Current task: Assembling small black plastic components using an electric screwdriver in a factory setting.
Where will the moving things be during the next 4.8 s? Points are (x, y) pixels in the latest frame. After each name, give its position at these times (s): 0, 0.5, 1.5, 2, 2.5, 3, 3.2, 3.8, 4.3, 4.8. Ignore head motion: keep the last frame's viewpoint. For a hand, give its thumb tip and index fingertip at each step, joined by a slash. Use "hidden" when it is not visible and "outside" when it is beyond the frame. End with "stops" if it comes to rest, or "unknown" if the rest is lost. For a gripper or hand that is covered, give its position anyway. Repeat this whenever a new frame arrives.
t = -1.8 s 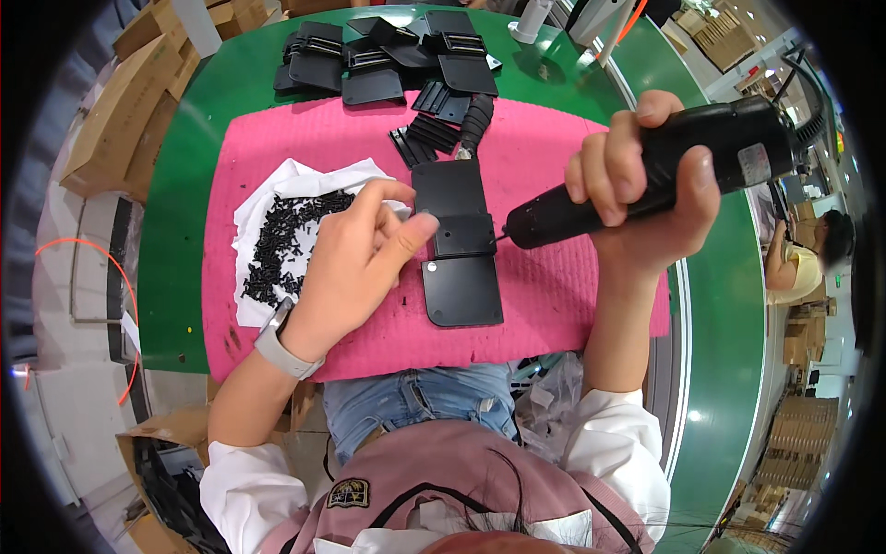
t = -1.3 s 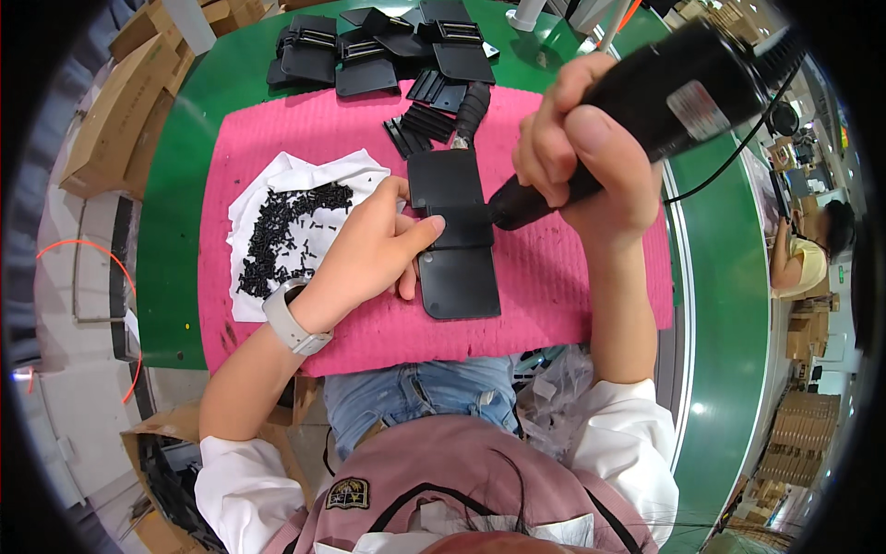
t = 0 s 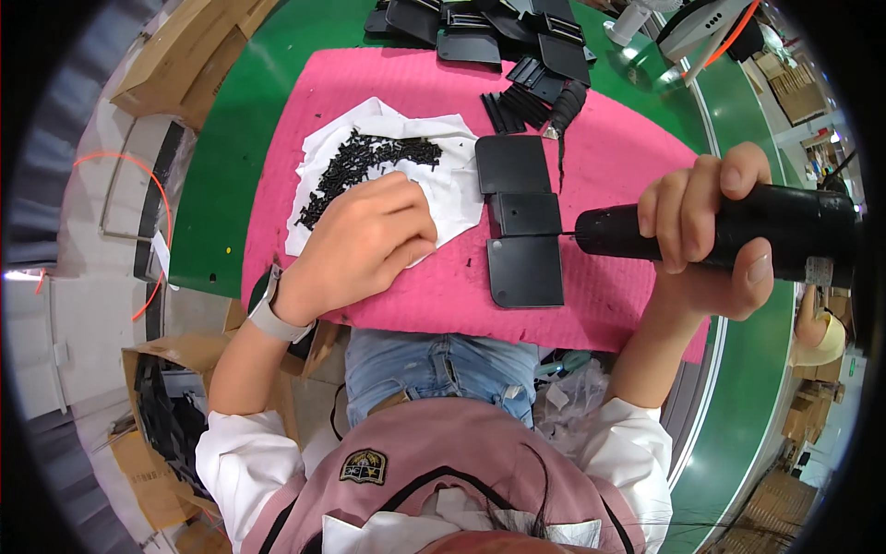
black electric screwdriver: (720, 230) (735, 206) (702, 167) (700, 151) (675, 94) (675, 107) (704, 132) (747, 115) (695, 188) (695, 188)
black hinged plastic assembly: (522, 217) (522, 217) (522, 217) (520, 220) (518, 225) (516, 230) (524, 235) (519, 218) (545, 224) (511, 220)
left hand: (427, 248)/(422, 235) (429, 166)/(421, 160) (498, 198)/(476, 172) (504, 204)/(489, 184) (499, 208)/(486, 194) (495, 208)/(482, 191) (500, 205)/(489, 188) (495, 201)/(469, 149) (470, 189)/(473, 126) (502, 230)/(498, 195)
right hand: (762, 276)/(733, 166) (821, 241)/(779, 141) (763, 158)/(690, 84) (668, 140)/(626, 79) (558, 117)/(561, 89) (550, 160)/(558, 114) (549, 176)/(561, 116) (659, 108)/(660, 65) (545, 219)/(554, 142) (525, 212)/(535, 188)

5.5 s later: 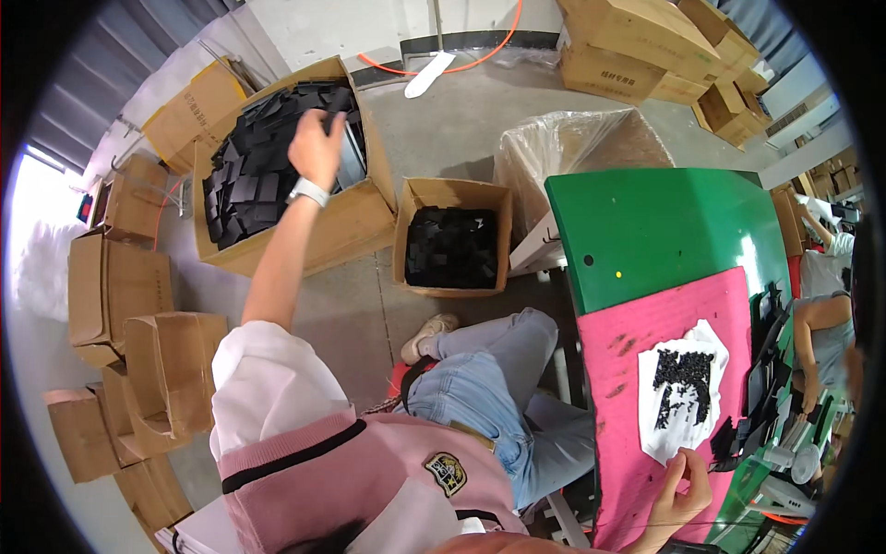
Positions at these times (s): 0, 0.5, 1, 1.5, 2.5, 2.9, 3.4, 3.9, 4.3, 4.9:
black hinged plastic assembly: hidden hidden (766, 412) (786, 425) (739, 414) (722, 431) (722, 429) (710, 457) (697, 470) (667, 483)
small black ribbed cover plate: hidden hidden hidden hidden (733, 474) (683, 514) (677, 508) (731, 509) (706, 482) (675, 487)
left hand: (342, 114)/(325, 117) (326, 133)/(320, 121) (613, 124)/(620, 97) (769, 409)/(776, 389) (752, 409)/(748, 404) (731, 435)/(729, 425) (732, 436)/(732, 424) (717, 460)/(718, 449) (704, 479)/(706, 467) (684, 373)/(701, 361)
right hand: (684, 456)/(683, 452) (680, 464)/(676, 464) (759, 413)/(781, 415) (772, 423)/(792, 435) (741, 459)/(744, 449) (746, 451)/(750, 444) (646, 511)/(675, 495) (703, 513)/(722, 510) (674, 486)/(696, 488) (653, 498)/(675, 496)

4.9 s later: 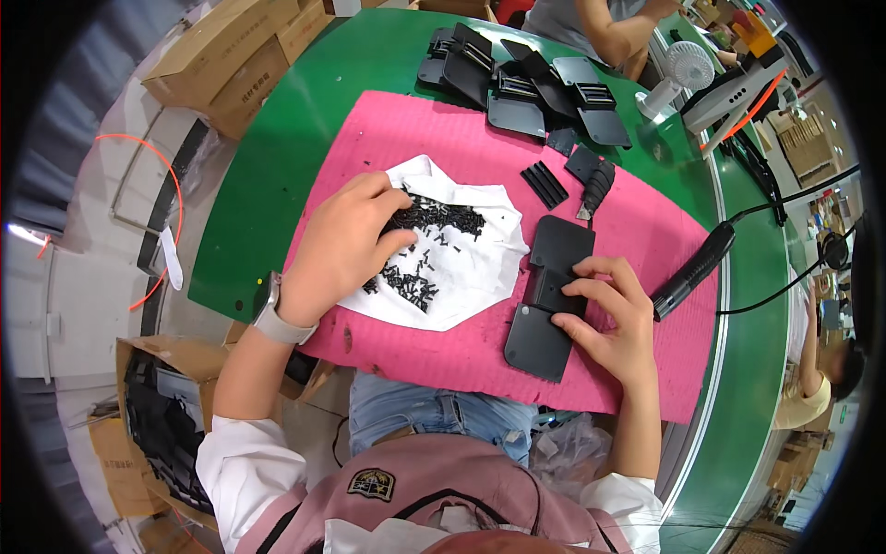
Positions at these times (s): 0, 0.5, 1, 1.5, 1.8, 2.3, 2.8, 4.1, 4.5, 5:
black electric screwdriver: (692, 271) (684, 265) (703, 186) (743, 277) (741, 290) (735, 266) (745, 272) (728, 280) (725, 290) (726, 273)
left hand: (408, 231)/(405, 203) (408, 207)/(407, 199) (526, 229)/(530, 229) (564, 266)/(566, 263) (560, 283)/(563, 275) (544, 269)/(546, 259) (534, 295)/(534, 286) (550, 298)/(544, 289) (543, 307)/(539, 295) (531, 251)/(514, 230)
right hand: (562, 318)/(577, 291) (681, 248)/(719, 248) (711, 181)/(686, 136) (814, 317)/(788, 233) (804, 330)/(780, 247) (784, 253)/(719, 205) (713, 302)/(683, 245) (794, 291)/(759, 242) (780, 299)/(739, 246) (773, 306)/(714, 219)

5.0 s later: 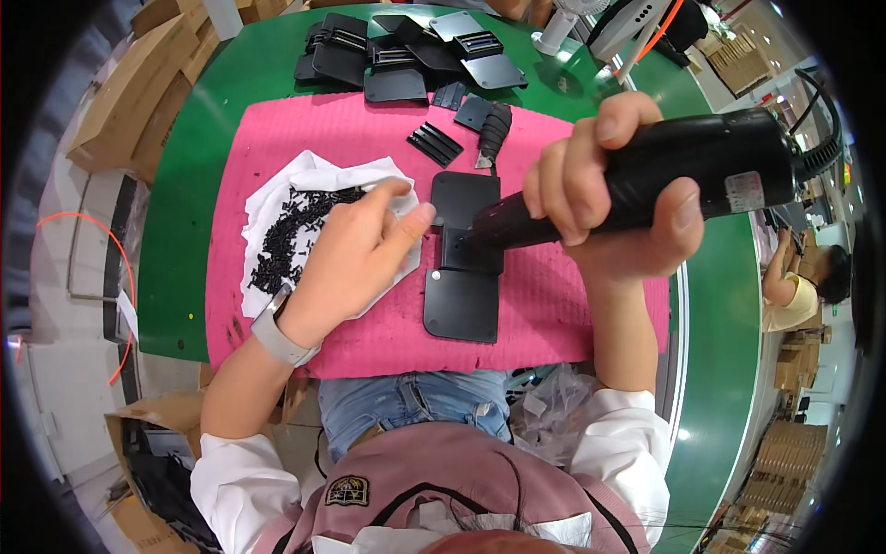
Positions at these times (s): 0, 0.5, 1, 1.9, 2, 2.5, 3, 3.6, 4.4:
black electric screwdriver: (637, 177) (603, 141) (608, 131) (485, 140) (557, 136) (620, 181) (635, 185) stops
black hinged plastic assembly: (464, 255) (462, 261) (464, 262) (456, 272) (456, 268) (469, 214) (481, 252) (192, 299) hidden
small black ribbed cover plate: (471, 251) (471, 260) (474, 259) (488, 238) (489, 235) (497, 223) hidden hidden hidden
left hand: (426, 218)/(409, 201) (445, 257)/(432, 236) (447, 257)/(432, 237) (430, 245)/(413, 235) (425, 238)/(418, 216) (408, 236)/(392, 185) (392, 237)/(334, 145) (178, 274)/(203, 268) (155, 481)/(160, 484)
right hand: (714, 202)/(602, 117) (523, 191)/(496, 143) (516, 189)/(483, 144) (395, 213)/(436, 192) (420, 205)/(458, 177) (586, 152)/(631, 127) (453, 280)/(472, 219) (541, 181)/(510, 132) (453, 199)/(452, 206)

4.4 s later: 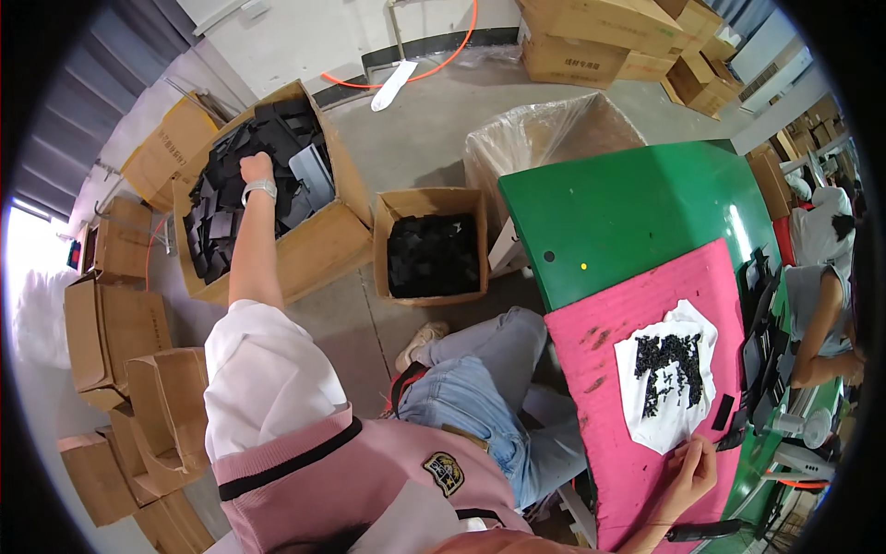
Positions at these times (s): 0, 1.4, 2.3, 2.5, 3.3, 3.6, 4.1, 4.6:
black hinged plastic assembly: hidden (728, 353) (731, 357) (726, 372) (703, 432) (716, 435) (719, 437) (687, 474)
small black ribbed cover plate: (723, 411) (723, 411) (746, 425) (766, 444) (720, 441) (719, 442) (718, 445) (696, 463)
left hand: (257, 154)/(255, 159) (768, 333)/(757, 360) (765, 334)/(761, 350) (761, 359)/(754, 364) (738, 426)/(723, 420) (752, 424)/(739, 426) (745, 431)/(734, 421) (696, 395)/(700, 368)
right hand: (698, 441)/(690, 439) (722, 436)/(736, 420) (733, 425)/(763, 408) (753, 440)/(778, 432) (720, 451)/(735, 425) (724, 451)/(746, 439) (713, 440)/(738, 427) (689, 491)/(701, 477)

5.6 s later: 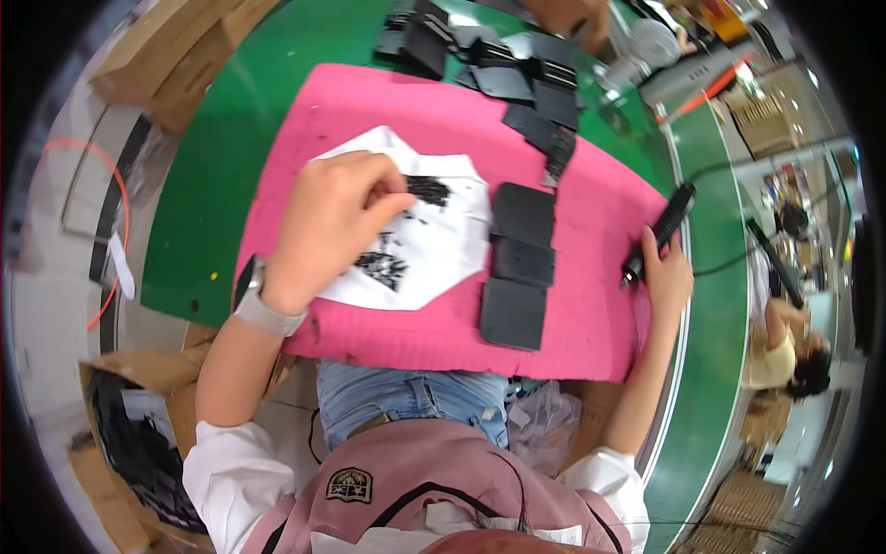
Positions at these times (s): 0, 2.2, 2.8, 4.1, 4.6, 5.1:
black electric screwdriver: (659, 233) (643, 224) (667, 219) hidden (693, 280) (731, 256)
left hand: (406, 200)/(392, 195) (543, 236)/(548, 231) (556, 240)/(548, 235) (608, 342)/(601, 324) (532, 241)/(505, 197) (510, 252)/(494, 230)
right hand: (645, 231)/(666, 238) (811, 237)/(781, 188) (796, 217)/(762, 178) (528, 70)/(498, 76) (807, 294)/(776, 229) (759, 253)/(687, 173)

